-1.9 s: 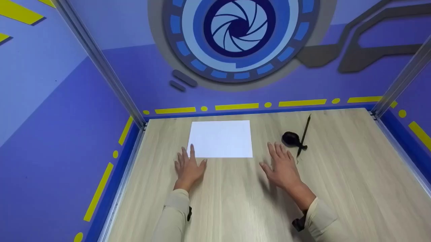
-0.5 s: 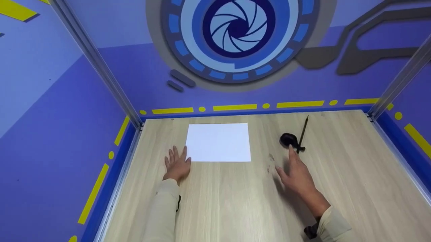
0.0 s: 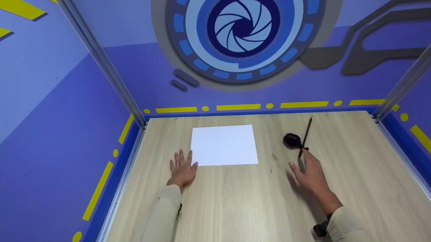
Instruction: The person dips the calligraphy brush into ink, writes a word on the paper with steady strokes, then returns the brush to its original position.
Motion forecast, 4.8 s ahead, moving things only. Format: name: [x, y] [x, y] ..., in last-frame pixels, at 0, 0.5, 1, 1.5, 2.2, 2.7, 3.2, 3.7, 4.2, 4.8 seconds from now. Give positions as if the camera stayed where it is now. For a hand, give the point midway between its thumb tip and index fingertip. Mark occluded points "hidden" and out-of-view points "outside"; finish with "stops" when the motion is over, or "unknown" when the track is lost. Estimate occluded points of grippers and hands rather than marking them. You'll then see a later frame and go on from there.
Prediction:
right hand: [299, 158] [317, 155] [318, 157] [319, 156] [312, 147] [308, 140] [306, 140] [306, 141] [306, 140] [308, 137]

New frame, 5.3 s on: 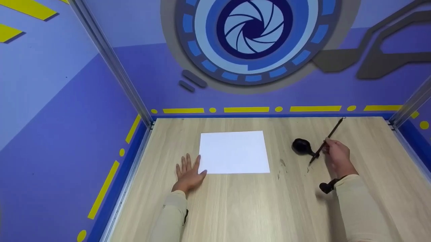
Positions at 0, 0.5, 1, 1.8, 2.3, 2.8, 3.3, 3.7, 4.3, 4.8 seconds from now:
dark calligraphy brush: [326, 141] [328, 141] [342, 142] [349, 137] [347, 138] [342, 138] [336, 140] [336, 141] [333, 141] [327, 141]
right hand: [325, 142] [327, 142] [340, 143] [345, 141] [339, 141] [331, 141] [326, 143] [325, 144] [325, 143] [321, 142]

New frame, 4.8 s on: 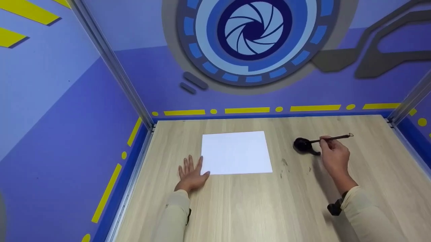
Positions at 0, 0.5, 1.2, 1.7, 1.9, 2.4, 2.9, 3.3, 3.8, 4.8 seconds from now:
dark calligraphy brush: [328, 139] [321, 146] [338, 142] [335, 141] [334, 141] [335, 141] [334, 143] [338, 140] [339, 138] [345, 134]
right hand: [322, 141] [315, 149] [326, 143] [327, 142] [325, 142] [326, 143] [326, 144] [329, 142] [331, 140] [336, 137]

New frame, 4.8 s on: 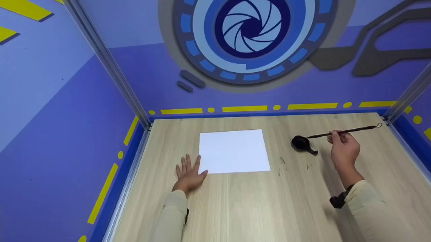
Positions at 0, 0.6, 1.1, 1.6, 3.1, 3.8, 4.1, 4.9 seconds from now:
dark calligraphy brush: [342, 132] [345, 132] [347, 133] [351, 134] [292, 127] [249, 128] [240, 131] [224, 135]
right hand: [334, 134] [337, 135] [339, 135] [342, 137] [287, 129] [245, 131] [235, 134] [220, 139]

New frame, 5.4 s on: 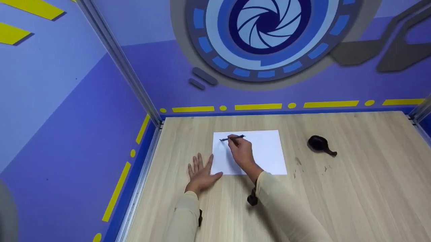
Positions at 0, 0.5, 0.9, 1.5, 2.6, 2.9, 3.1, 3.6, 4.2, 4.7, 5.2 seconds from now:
dark calligraphy brush: [232, 138] [231, 137] [231, 137] [233, 134] [240, 133] stops

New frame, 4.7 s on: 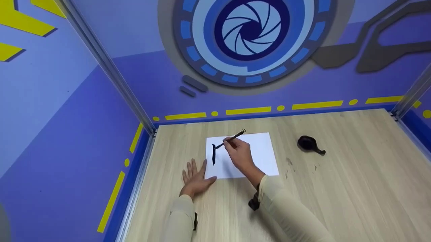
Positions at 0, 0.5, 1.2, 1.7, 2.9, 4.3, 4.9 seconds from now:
dark calligraphy brush: [230, 139] [231, 140] [229, 143] [226, 143] [223, 141] [239, 137] [240, 137]
right hand: [226, 144] [226, 144] [225, 146] [224, 146] [222, 147] [236, 143] [236, 142]

